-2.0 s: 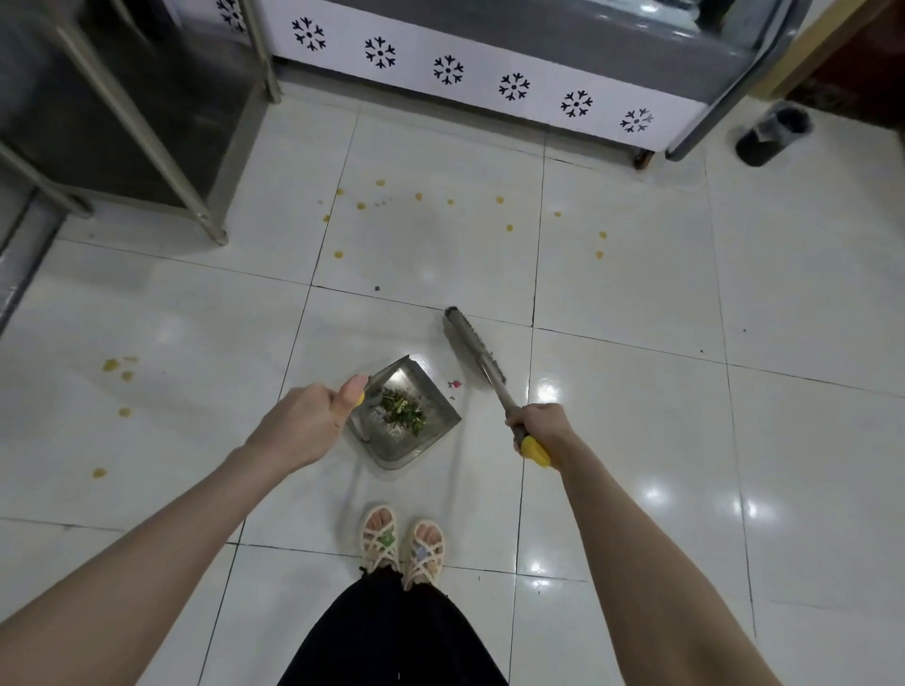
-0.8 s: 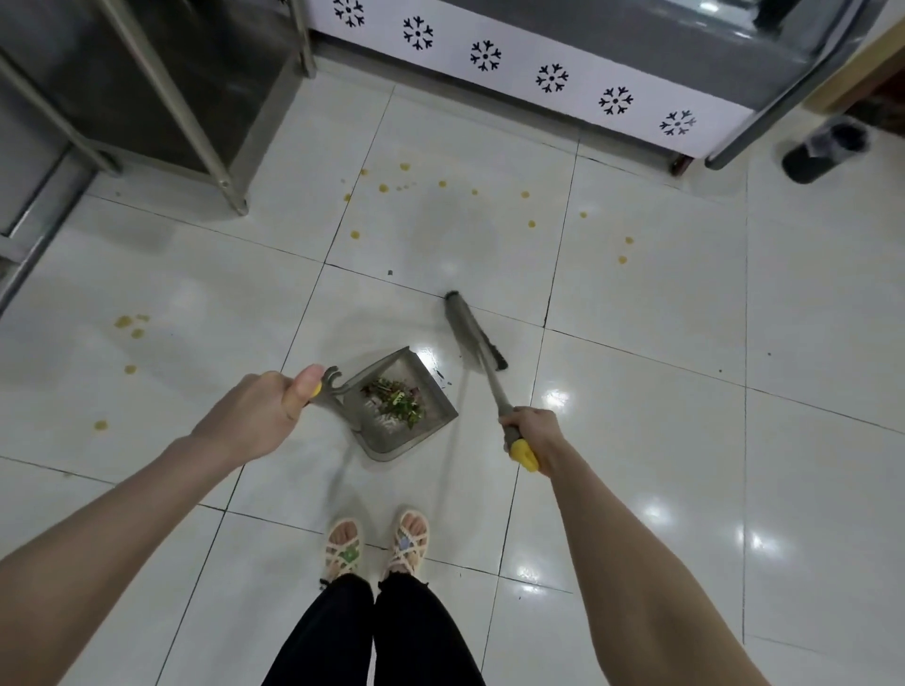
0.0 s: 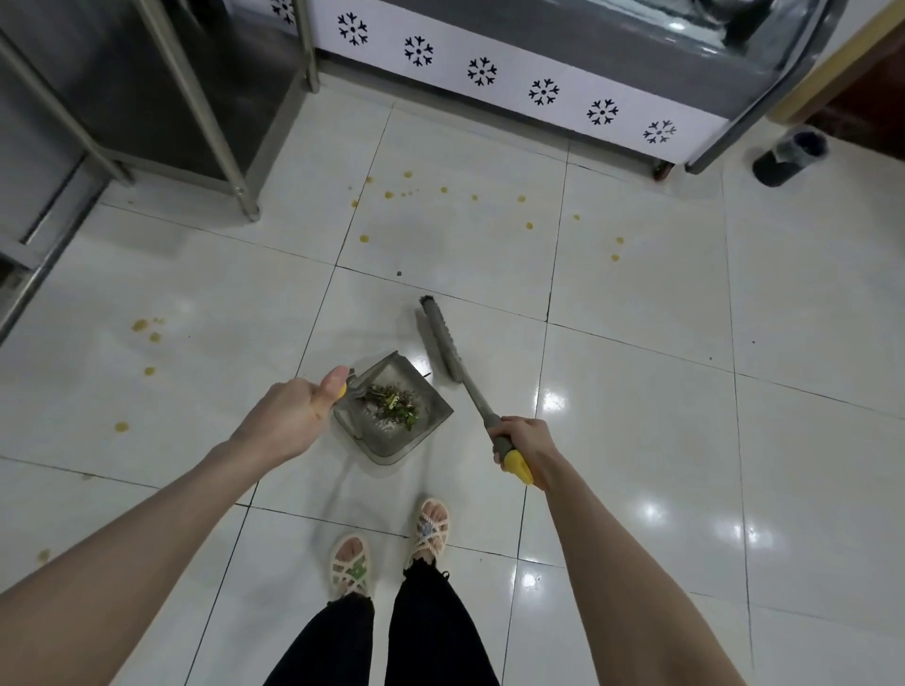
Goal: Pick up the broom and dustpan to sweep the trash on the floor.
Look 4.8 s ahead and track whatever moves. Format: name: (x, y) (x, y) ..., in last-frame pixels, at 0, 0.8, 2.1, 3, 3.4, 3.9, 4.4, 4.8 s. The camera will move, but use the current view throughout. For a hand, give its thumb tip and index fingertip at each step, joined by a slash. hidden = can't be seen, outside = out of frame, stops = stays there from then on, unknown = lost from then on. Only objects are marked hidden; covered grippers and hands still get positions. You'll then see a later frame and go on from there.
gray long-handled dustpan: (390, 409) (332, 439) (276, 528) (308, 588) (299, 605) (296, 655) (314, 651) (395, 636)
gray broom with yellow tip: (468, 385) (403, 413) (372, 480) (401, 503) (381, 554) (388, 584) (447, 583) (505, 591)
pile of green vegetable scraps: (390, 405) (332, 435) (274, 527) (308, 586) (298, 601) (294, 651) (312, 647) (396, 630)
left hand: (347, 369)/(303, 420) (275, 404)/(244, 460) (222, 500)/(186, 553) (225, 564)/(202, 635) (202, 584)/(182, 659) (217, 658)/outside (246, 639)/(236, 645) (361, 591)/(315, 644)
right hand: (492, 439)/(488, 434) (438, 465)/(434, 465) (424, 527)/(425, 530) (449, 555)/(445, 553) (437, 604)/(433, 604) (452, 651)/(451, 644) (488, 650)/(487, 657) (532, 660)/(536, 653)

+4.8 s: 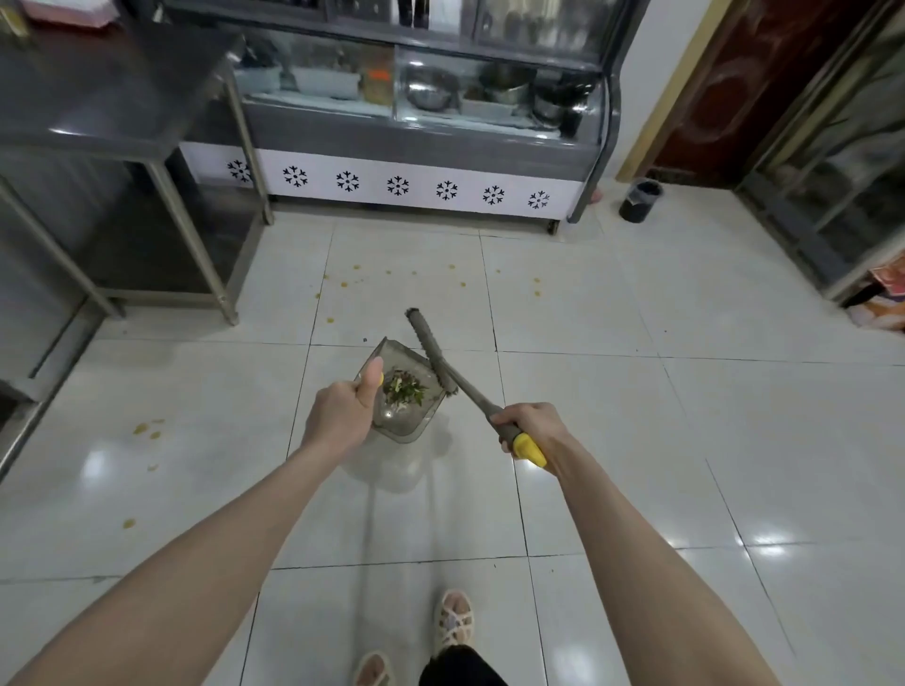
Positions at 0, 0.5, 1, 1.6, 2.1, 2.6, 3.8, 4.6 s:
gray long-handled dustpan: (403, 392) (521, 379) (666, 322) (679, 283) (646, 233) (665, 213) (765, 204) (748, 207)
gray broom with yellow tip: (467, 388) (563, 370) (698, 320) (714, 283) (676, 240) (694, 225) (776, 230) (745, 236)
pile of green vegetable scraps: (403, 388) (519, 375) (664, 319) (678, 280) (644, 230) (662, 212) (764, 203) (753, 208)
left hand: (379, 355)/(359, 415) (506, 336)/(477, 388) (651, 280)/(620, 323) (663, 240)/(641, 280) (637, 202)/(615, 237) (659, 187)/(635, 214) (753, 180)/(731, 197) (739, 185)/(717, 207)
right hand: (493, 423)/(495, 422) (588, 400)/(592, 402) (718, 345)/(721, 344) (728, 305)/(734, 303) (692, 253)/(693, 254) (704, 237)/(710, 237) (773, 247)/(779, 244) (766, 251)/(770, 249)

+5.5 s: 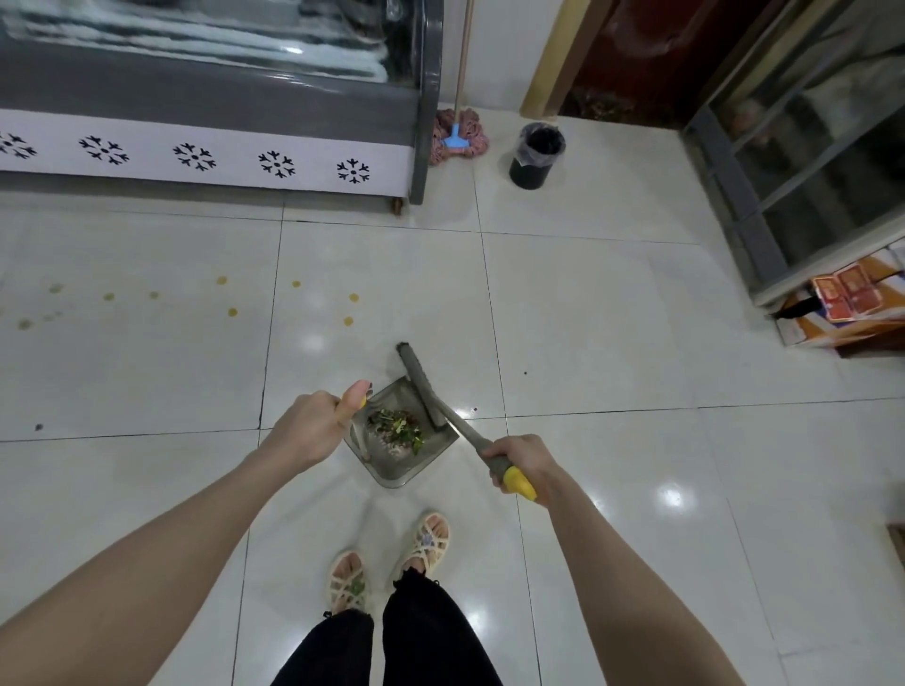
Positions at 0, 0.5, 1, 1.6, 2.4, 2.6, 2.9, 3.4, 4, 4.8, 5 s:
gray long-handled dustpan: (397, 433) (379, 392) (337, 361) (490, 318) (724, 146) (732, 82) (734, 15) outside outside outside outside
gray broom with yellow tip: (458, 423) (465, 385) (444, 348) (564, 311) (749, 152) (755, 90) (763, 26) outside outside outside (752, 2)
pile of green vegetable scraps: (396, 430) (379, 391) (333, 357) (487, 314) (722, 144) (731, 81) (733, 10) outside outside outside outside
left hand: (369, 383)/(327, 428) (336, 329)/(310, 391) (272, 293)/(263, 361) (475, 250)/(433, 308) (719, 69)/(666, 139) (717, 16)/(687, 81) outside/(693, 12) outside outside outside outside
right hand: (486, 457)/(491, 457) (492, 420)/(496, 419) (469, 381)/(472, 385) (585, 340)/(589, 341) (769, 171)/(774, 171) (774, 107)/(779, 107) (783, 44)/(788, 46) outside (755, 4)/(760, 2) (753, 14)/(758, 13) (756, 17)/(761, 16)

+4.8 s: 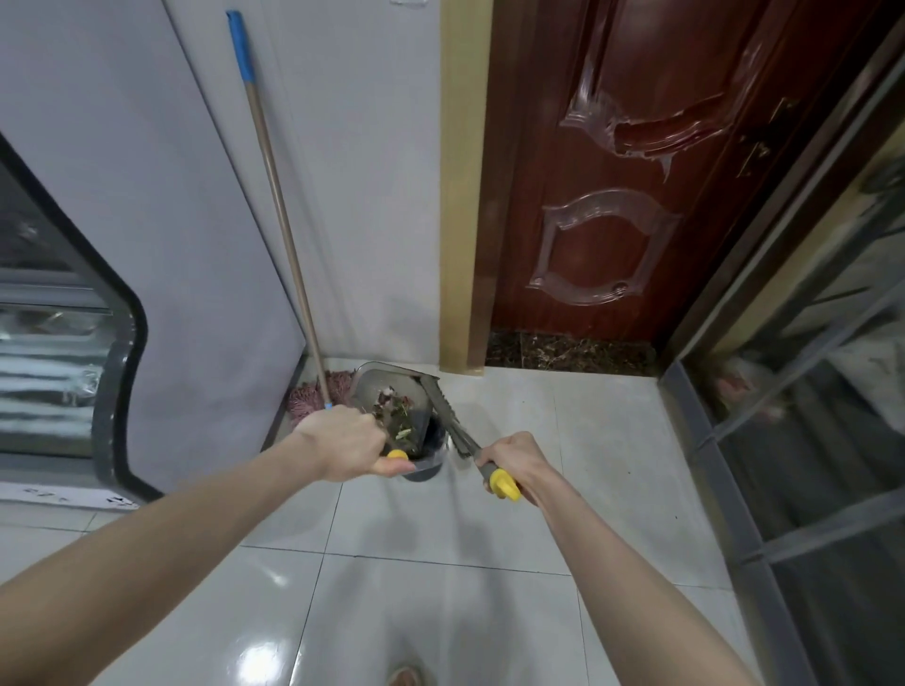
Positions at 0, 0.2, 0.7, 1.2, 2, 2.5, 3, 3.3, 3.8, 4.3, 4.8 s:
gray long-handled dustpan: (392, 407) (401, 413) (406, 430) (401, 441) (406, 465) (399, 469) (394, 463) (398, 491) (326, 518) (236, 576) (223, 484)
gray broom with yellow tip: (461, 437) (471, 443) (471, 458) (469, 470) (468, 487) (472, 489) (465, 488) (462, 508) (413, 492) (326, 522) (279, 442)
pile of green vegetable scraps: (394, 416) (417, 439) (429, 469) hidden hidden hidden hidden hidden hidden hidden hidden
left hand: (410, 468)/(361, 446) (416, 462)/(371, 438) (420, 485)/(367, 458) (423, 531)/(370, 496) (433, 506)/(380, 480) (444, 532)/(388, 507) (444, 534)/(378, 517) (422, 512)/(360, 509) (337, 477)/(274, 481) (198, 467)/(166, 538) (164, 423)/(164, 487)
right hand: (475, 463)/(483, 463) (480, 468)/(490, 468) (477, 483)/(490, 482) (478, 495)/(491, 492) (476, 512)/(492, 509) (482, 515)/(492, 513) (475, 515)/(486, 514) (476, 529)/(488, 525) (433, 496)/(444, 485) (352, 517)/(357, 508) (293, 437)/(295, 428)

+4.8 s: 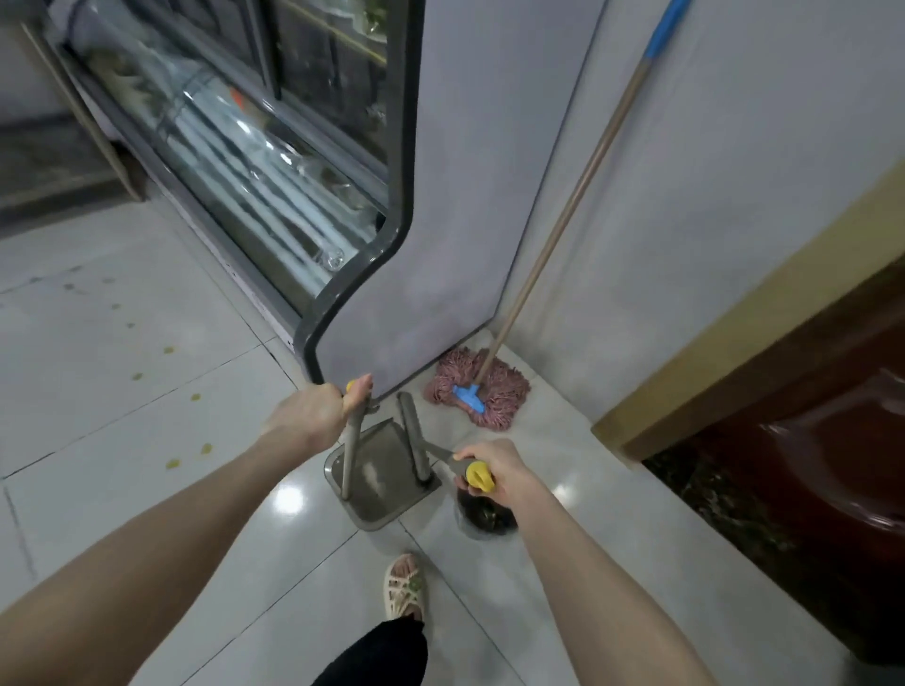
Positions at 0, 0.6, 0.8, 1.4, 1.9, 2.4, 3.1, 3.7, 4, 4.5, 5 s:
gray long-handled dustpan: (376, 471) (397, 438) (399, 434) (411, 417) stops
gray broom with yellow tip: (440, 454) (431, 376) (431, 369) (445, 342) (429, 339) (430, 326) (415, 321) (396, 327) (395, 332) (393, 325) (396, 333)
left hand: (372, 381)/(332, 427) (382, 319)/(356, 369) (382, 318)/(362, 364) (391, 297)/(373, 335) (380, 293)/(362, 325) (374, 300)/(369, 315) (373, 296)/(371, 310) (369, 299)/(371, 312) (370, 297)/(373, 310) stops
right hand: (455, 462)/(460, 450) (444, 366)/(449, 361) (446, 353)/(452, 344) (445, 328)/(449, 325) (422, 317)/(425, 315) (418, 301)/(425, 298) (391, 262)/(409, 282) (372, 272)/(375, 296) (385, 295)/(383, 295) (391, 281)/(383, 301) (390, 291)/(388, 309)

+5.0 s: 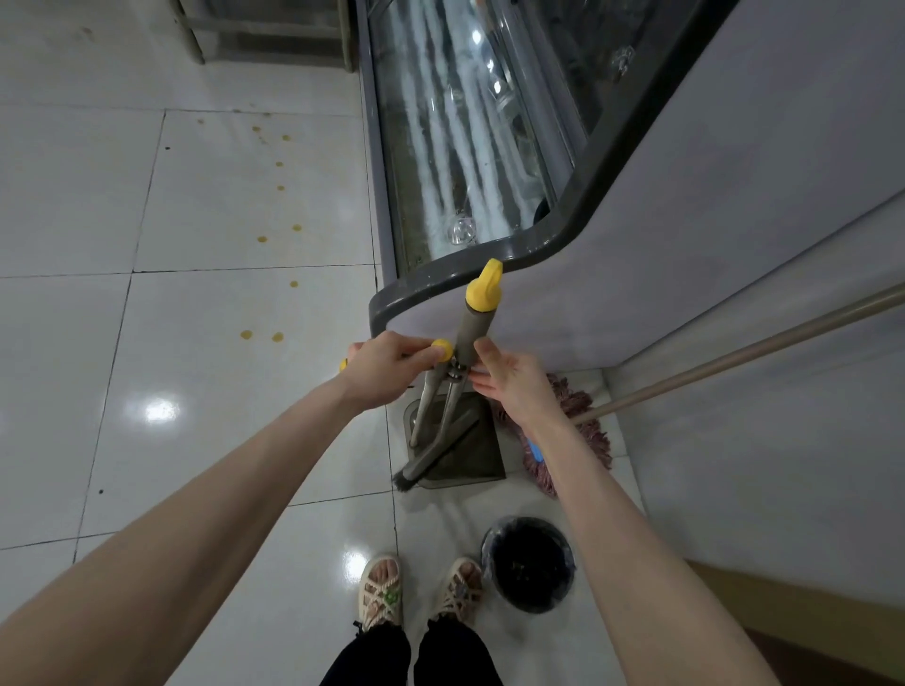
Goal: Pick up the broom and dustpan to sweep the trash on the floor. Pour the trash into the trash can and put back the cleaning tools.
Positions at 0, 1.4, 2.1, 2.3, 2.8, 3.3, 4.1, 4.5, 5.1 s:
gray long-handled dustpan: (452, 441) (457, 498) (454, 507) (466, 511) (444, 435) (444, 435) (444, 435) (444, 435) hidden
gray broom with yellow tip: (454, 392) (457, 395) (449, 410) (454, 416) (499, 467) (499, 467) (499, 467) (499, 467) hidden
red string mop with blue grip: (735, 359) (735, 359) (735, 359) (735, 359) (735, 359) (735, 359) (735, 359) outside outside
left hand: (443, 336)/(448, 338) (442, 348)/(451, 363) (442, 363)/(445, 365) (442, 368)/(439, 357) (606, 416)/(579, 376) (894, 327)/(847, 300) (847, 312)/(829, 297) (841, 323)/(836, 323) outside
right hand: (471, 344)/(460, 359) (465, 338)/(456, 353) (461, 356)/(441, 371) (500, 354)/(488, 347) (732, 398)/(710, 405) outside outside outside outside

